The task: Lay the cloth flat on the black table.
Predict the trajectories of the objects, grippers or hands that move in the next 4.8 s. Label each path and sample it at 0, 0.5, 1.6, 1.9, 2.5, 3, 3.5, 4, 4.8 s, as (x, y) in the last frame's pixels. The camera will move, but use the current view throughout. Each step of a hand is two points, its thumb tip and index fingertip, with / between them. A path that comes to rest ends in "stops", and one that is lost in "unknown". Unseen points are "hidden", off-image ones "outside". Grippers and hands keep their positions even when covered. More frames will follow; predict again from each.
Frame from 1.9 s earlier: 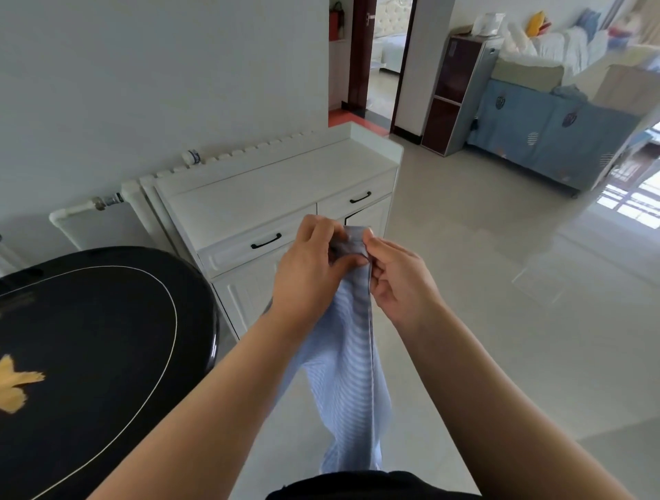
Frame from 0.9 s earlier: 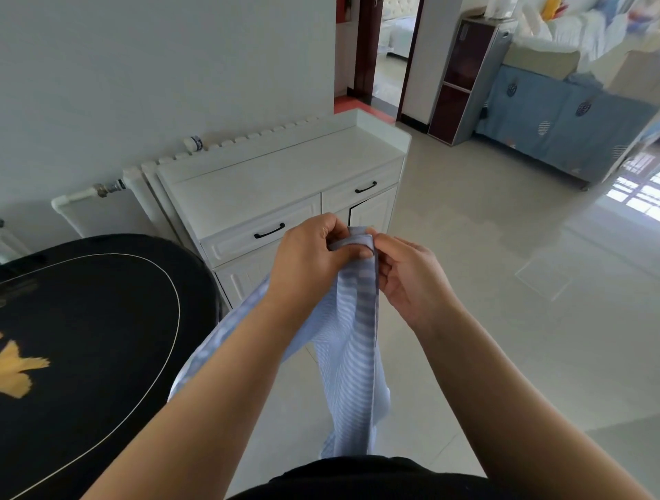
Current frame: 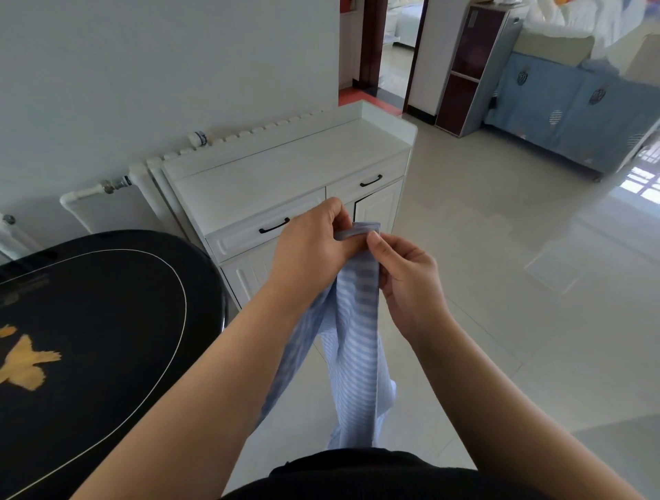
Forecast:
blue and white checked cloth: (351, 340) (354, 326) (338, 290) (333, 288) (355, 295) (361, 301) (347, 299) (369, 253) (287, 247)
left hand: (373, 232)/(345, 234) (358, 250)/(333, 236) (280, 316)/(278, 330) (261, 305)/(273, 324) (219, 329)/(226, 341) (195, 262)/(217, 270) (250, 160)/(259, 159) (244, 120)/(254, 118) (169, 92)/(181, 85)
right hand: (370, 240)/(358, 243) (381, 215)/(379, 220) (395, 111)/(395, 119) (396, 126)/(400, 132) (406, 157)/(402, 173) (451, 174)/(446, 191) (536, 183)/(525, 194) (577, 111)/(568, 122) (350, 172)/(357, 199)

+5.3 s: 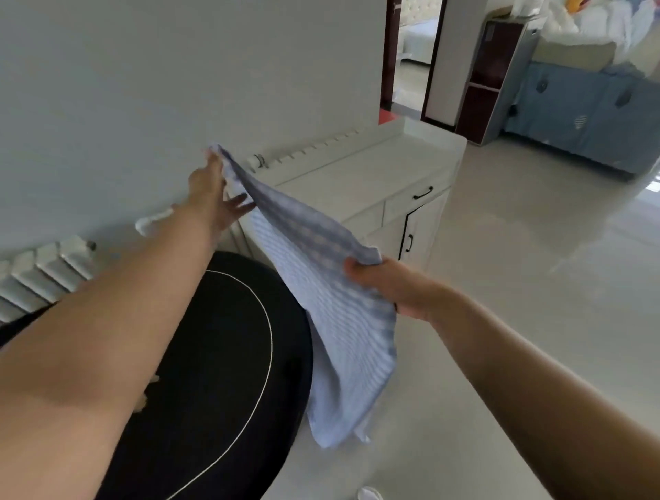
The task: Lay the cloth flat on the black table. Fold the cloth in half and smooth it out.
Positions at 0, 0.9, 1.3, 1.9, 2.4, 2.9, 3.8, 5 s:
blue and white checked cloth: (335, 304) (224, 336) (71, 384) outside outside outside outside outside
left hand: (231, 152)/(240, 165) (134, 276)/(139, 273) outside outside outside outside outside/(65, 476) (84, 447)/(95, 439)
right hand: (340, 266)/(346, 282) (262, 331)/(266, 332) (101, 384)/(133, 349) outside (33, 441)/(48, 417) (39, 425)/(71, 399) (215, 395)/(240, 378) (240, 366)/(258, 358)

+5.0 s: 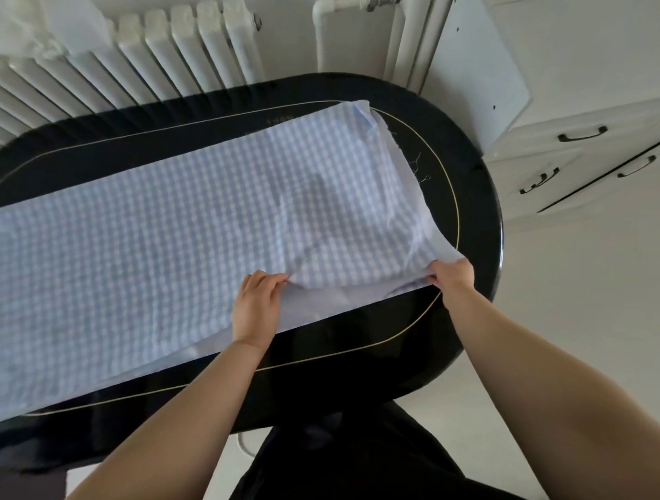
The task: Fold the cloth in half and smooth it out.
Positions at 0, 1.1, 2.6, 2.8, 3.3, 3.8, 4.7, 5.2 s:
blue and white checked cloth: (196, 258) (176, 257) (220, 234) (217, 232) (225, 221) (226, 224) (235, 218) (229, 227)
left hand: (278, 283)/(285, 278) (294, 324)/(280, 282) (337, 232)/(318, 212) (337, 239)/(321, 216) (352, 246)/(324, 219) stops
right hand: (428, 261)/(444, 258) (403, 269)/(400, 278) (354, 114)/(364, 104) (376, 109)/(376, 113) (373, 103)/(372, 111) (370, 99)/(377, 112) (392, 89)/(384, 98) (387, 81)/(388, 77)

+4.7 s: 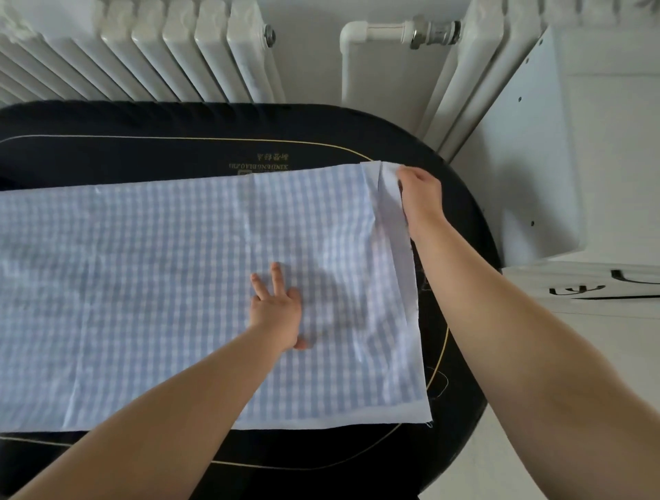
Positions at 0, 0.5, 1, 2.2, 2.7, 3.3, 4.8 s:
blue and white checked cloth: (160, 299) (163, 295) (158, 299) (166, 297) (169, 297) (166, 303) (115, 333)
left hand: (307, 339)/(287, 292) (306, 339)/(288, 299) (306, 339)/(288, 299) (305, 338)/(288, 289) (305, 339)/(289, 290) (302, 343)/(286, 310) (251, 435)/(263, 395)
right hand: (403, 170)/(392, 178) (402, 155)/(406, 148) (384, 181)/(376, 178) (409, 164)/(429, 164) (394, 172)/(398, 191) (398, 341)/(420, 327) (365, 411)/(369, 414)

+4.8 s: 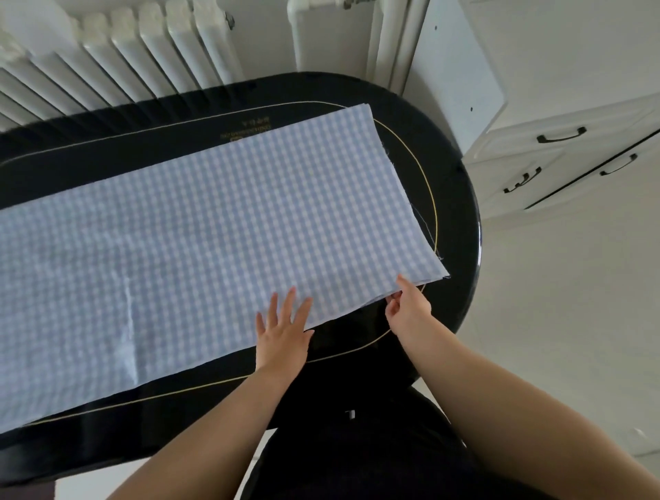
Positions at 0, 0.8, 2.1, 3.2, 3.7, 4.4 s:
blue and white checked cloth: (175, 263) (127, 294) (71, 318) (152, 305) (134, 318) (147, 308)
left hand: (308, 327)/(307, 293) (264, 322)/(266, 317) (166, 353)/(150, 336) (64, 466)/(88, 467) outside/(1, 481) (88, 413)/(103, 420)
right hand: (392, 274)/(395, 280) (268, 287)/(256, 269) (286, 306)/(297, 305) (185, 429)/(159, 401) (122, 474)/(95, 446) (140, 393)/(130, 395)

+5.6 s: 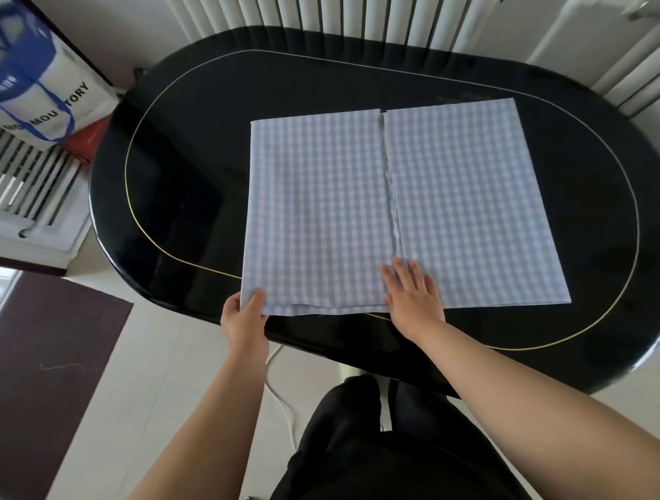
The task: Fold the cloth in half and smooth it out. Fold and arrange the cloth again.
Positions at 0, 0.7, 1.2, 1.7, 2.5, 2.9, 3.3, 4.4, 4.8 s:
blue and white checked cloth: (392, 211) (483, 177) (483, 192) (484, 197) (457, 221) (458, 216) (458, 212) (458, 217) (467, 251)
left hand: (263, 290)/(258, 294) (542, 255)/(549, 236) (464, 257)/(446, 229) (417, 243)/(399, 235) (432, 159)/(419, 137) (423, 161)/(410, 140) (396, 152)/(391, 170) (386, 153)/(394, 174) (394, 189)/(389, 183)
right hand: (387, 290)/(386, 259) (511, 251)/(500, 254) (565, 242)/(560, 243) (562, 249)/(569, 248) (484, 163)/(496, 139) (500, 164)/(506, 145) (523, 163)/(529, 177) (536, 162)/(517, 173) (528, 197)/(537, 191)

